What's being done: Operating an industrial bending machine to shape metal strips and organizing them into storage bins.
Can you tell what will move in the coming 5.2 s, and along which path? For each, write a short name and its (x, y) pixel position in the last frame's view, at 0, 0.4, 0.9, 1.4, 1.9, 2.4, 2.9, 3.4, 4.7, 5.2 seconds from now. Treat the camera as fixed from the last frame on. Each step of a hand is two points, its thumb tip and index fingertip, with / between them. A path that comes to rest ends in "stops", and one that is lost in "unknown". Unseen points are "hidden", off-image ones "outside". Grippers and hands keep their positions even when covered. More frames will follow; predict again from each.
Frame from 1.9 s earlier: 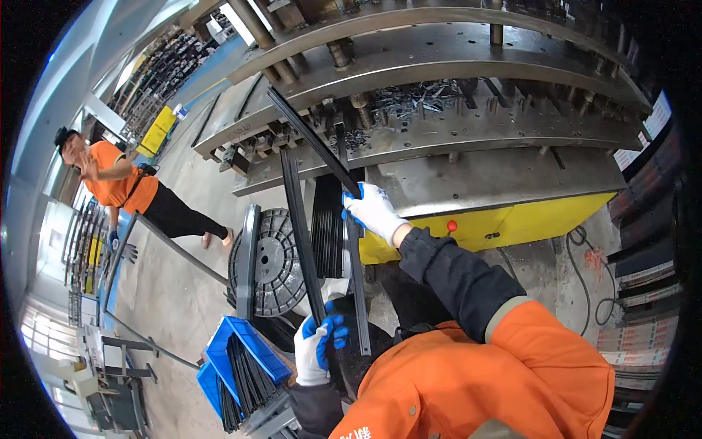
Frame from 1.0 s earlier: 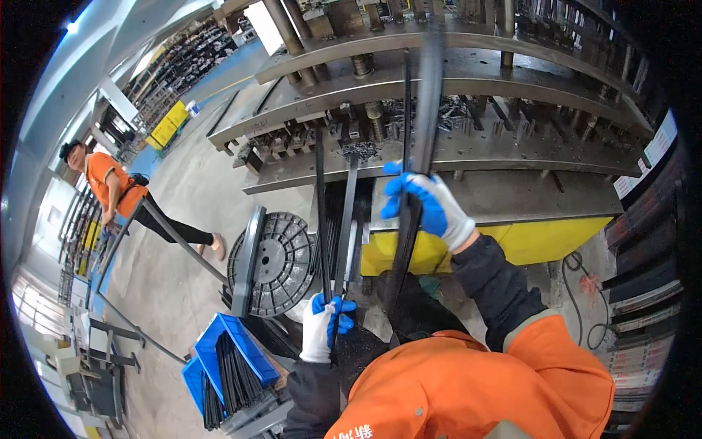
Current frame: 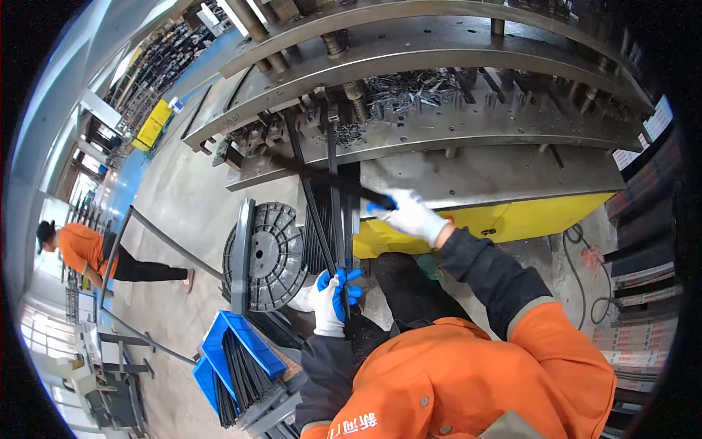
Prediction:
bundle of black metal strips: (367, 195) (325, 207) (333, 180) (359, 208) (464, 166) (461, 173) (449, 200) (382, 252) (258, 379) (246, 361)
long black metal strip: (313, 209) (309, 201) (288, 259) (306, 258) (335, 214) (334, 210) (335, 226) (352, 277) hidden hidden
long black metal strip: (337, 214) (338, 202) (340, 245) (352, 275) hidden hidden hidden hidden hidden hidden
left hand: (338, 274)/(338, 274) (342, 270)/(344, 268) (311, 312)/(319, 301) (313, 316)/(320, 305) (336, 283)/(345, 273) (336, 280)/(343, 275) (334, 262)/(343, 259) (341, 307)/(344, 291) (291, 398)/(295, 401) (263, 390)/(247, 397)
right hand: (375, 210)/(379, 204) (340, 228)/(348, 229) (332, 201)/(337, 206) (338, 201)/(331, 200) (469, 131)/(451, 128) (468, 141)/(451, 138) (454, 167)/(439, 161) (376, 223)/(360, 223) (347, 239)/(344, 230) (397, 221)/(399, 213)

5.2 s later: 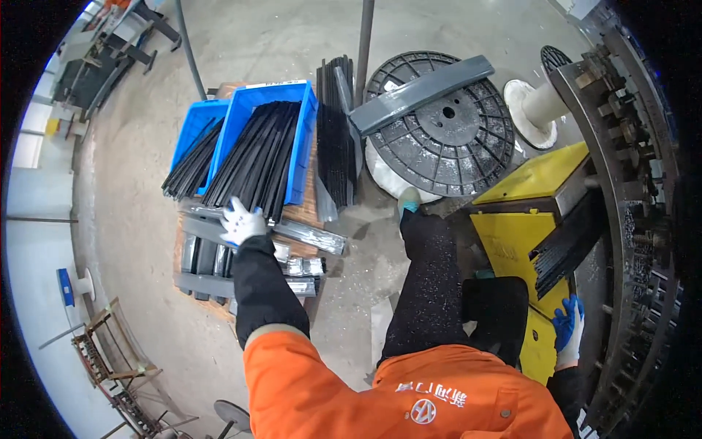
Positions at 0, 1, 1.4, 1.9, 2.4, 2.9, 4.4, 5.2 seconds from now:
thick bundle of black metal strips: hidden (543, 244) (543, 244) (551, 245) (563, 267) (573, 322) (499, 292) (521, 237)
small bundle of black metal strips: hidden hidden hidden hidden hidden hidden (530, 305) (575, 286)
left hand: (262, 213)/(235, 202) (500, 251)/(508, 264) (523, 264)/(523, 276) (515, 272)/(516, 268) (516, 263)/(518, 261) (542, 314)/(540, 320) (507, 315)/(502, 315) (531, 293)/(532, 284)
right hand: (572, 302)/(571, 292) (564, 268)/(549, 260) (557, 271)/(546, 263) (543, 270)/(539, 259) (557, 286)/(550, 276) (550, 372)/(544, 360) (551, 294)/(540, 291) (613, 258)/(602, 253)

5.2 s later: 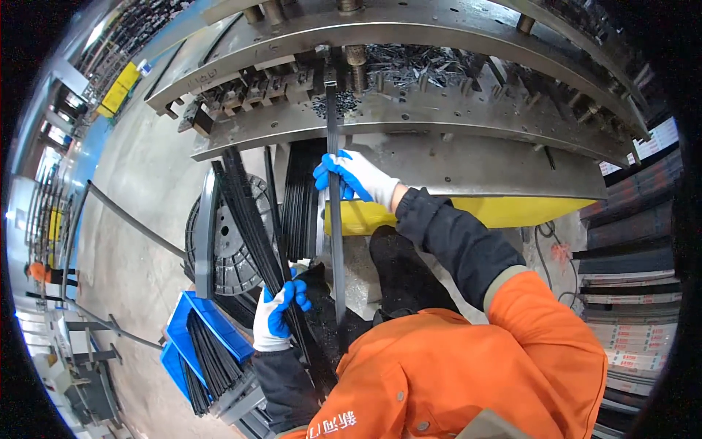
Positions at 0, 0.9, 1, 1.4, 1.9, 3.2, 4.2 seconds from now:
thick bundle of black metal strips: (269, 263) (240, 279) (241, 282) (257, 278) (274, 241) (278, 244) (303, 204)
small bundle of black metal strips: (336, 219) (344, 234) (340, 236) (349, 238) (358, 199) (334, 131) (381, 136)
left hand: (291, 286)/(295, 276) (249, 286)/(262, 279) (252, 281)/(266, 275) (270, 277)/(280, 270) (298, 257)/(301, 252) (306, 258)/(311, 253) (323, 219)/(328, 215)
right hand: (329, 158)/(322, 170) (328, 126)/(317, 140) (326, 126)/(315, 140) (331, 121)/(319, 130) (300, 202)/(309, 182) (326, 137)/(330, 148) (360, 138)/(360, 150)

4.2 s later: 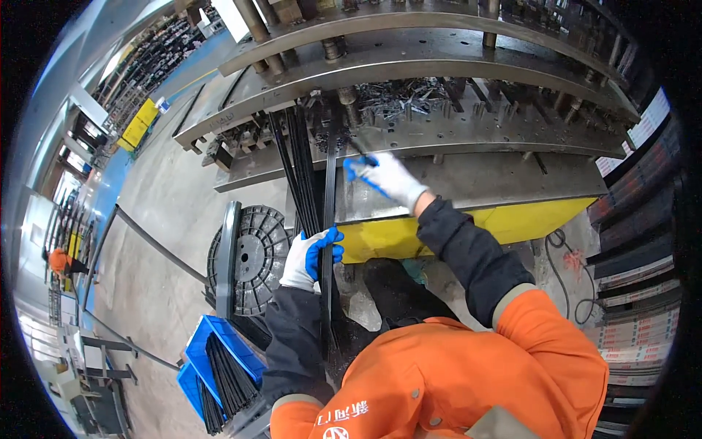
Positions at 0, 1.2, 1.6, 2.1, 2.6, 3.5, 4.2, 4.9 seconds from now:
thick bundle of black metal strips: (311, 225) (312, 255) (309, 251) (320, 242) (326, 236) (301, 258) (311, 224) (319, 229)
small bundle of black metal strips: (371, 160) (336, 164) (364, 151) (334, 181) (341, 176) (343, 162) (383, 158) (333, 179)
left hand: (328, 236)/(333, 233) (320, 258)/(328, 257) (323, 253)/(328, 251) (333, 251)/(335, 249) (339, 250)/(341, 246) (312, 269)/(319, 266) (325, 234)/(328, 230) (330, 232)/(335, 229)
right hand: (352, 163)/(355, 175) (333, 174)/(333, 181) (339, 129)/(330, 145) (325, 191)/(335, 201) (334, 183)/(341, 195) (327, 158)/(332, 169) (375, 111)/(353, 116) (327, 186)/(337, 198)

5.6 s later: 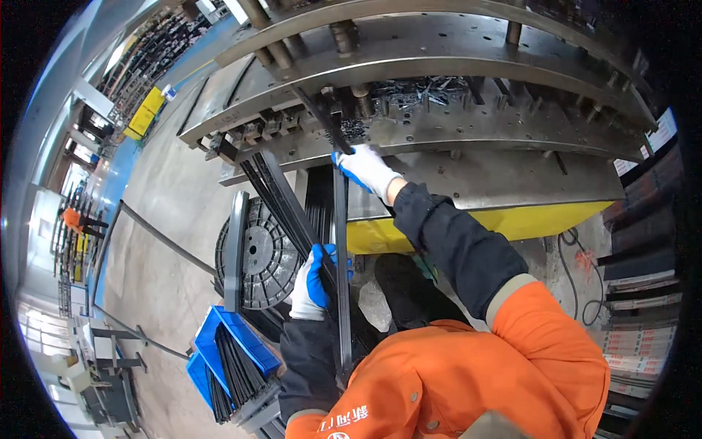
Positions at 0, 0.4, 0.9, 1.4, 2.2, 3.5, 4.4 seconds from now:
thick bundle of black metal strips: (307, 244) (306, 251) (299, 253) (315, 257) (320, 253) (299, 258) (289, 266)
small bundle of black metal strips: (347, 151) (352, 165) (342, 157) (330, 206) (346, 181) (415, 154) (349, 218)
left hand: (317, 248)/(331, 248) (313, 251)/(321, 248) (314, 256)/(319, 252) (335, 263)/(341, 258) (344, 266)/(348, 259) (327, 273)/(328, 267) (303, 269)/(312, 262)
right hand: (335, 155)/(343, 164) (332, 166)/(332, 175) (317, 168)/(318, 171) (327, 216)/(340, 222) (340, 189)/(347, 200) (392, 150)/(380, 157) (336, 198)/(321, 199)

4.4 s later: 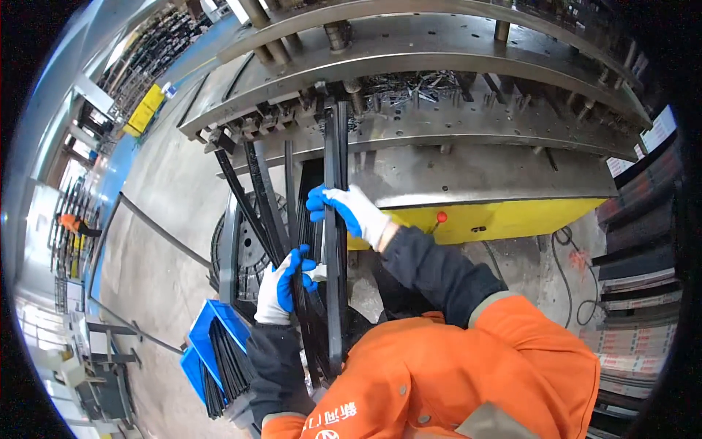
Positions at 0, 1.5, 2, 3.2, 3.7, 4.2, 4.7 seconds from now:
thick bundle of black metal strips: (283, 255) (320, 204) (293, 215) (316, 235) (323, 239) (312, 246) (305, 260)
small bundle of black metal strips: (341, 209) (407, 185) (351, 165) (340, 187) (336, 189) (333, 189) (331, 198)
left hand: (296, 257)/(305, 252) (330, 194)/(337, 192) (302, 211)/(312, 208) (320, 240)/(331, 238) (333, 252)/(335, 248) (322, 259)/(329, 256) (316, 267)/(314, 261)
right hand: (329, 189)/(315, 190) (402, 199)/(398, 192) (332, 162)/(331, 168) (328, 200)/(335, 199) (323, 198)/(330, 200) (323, 201)/(334, 201) (326, 211)/(337, 212)

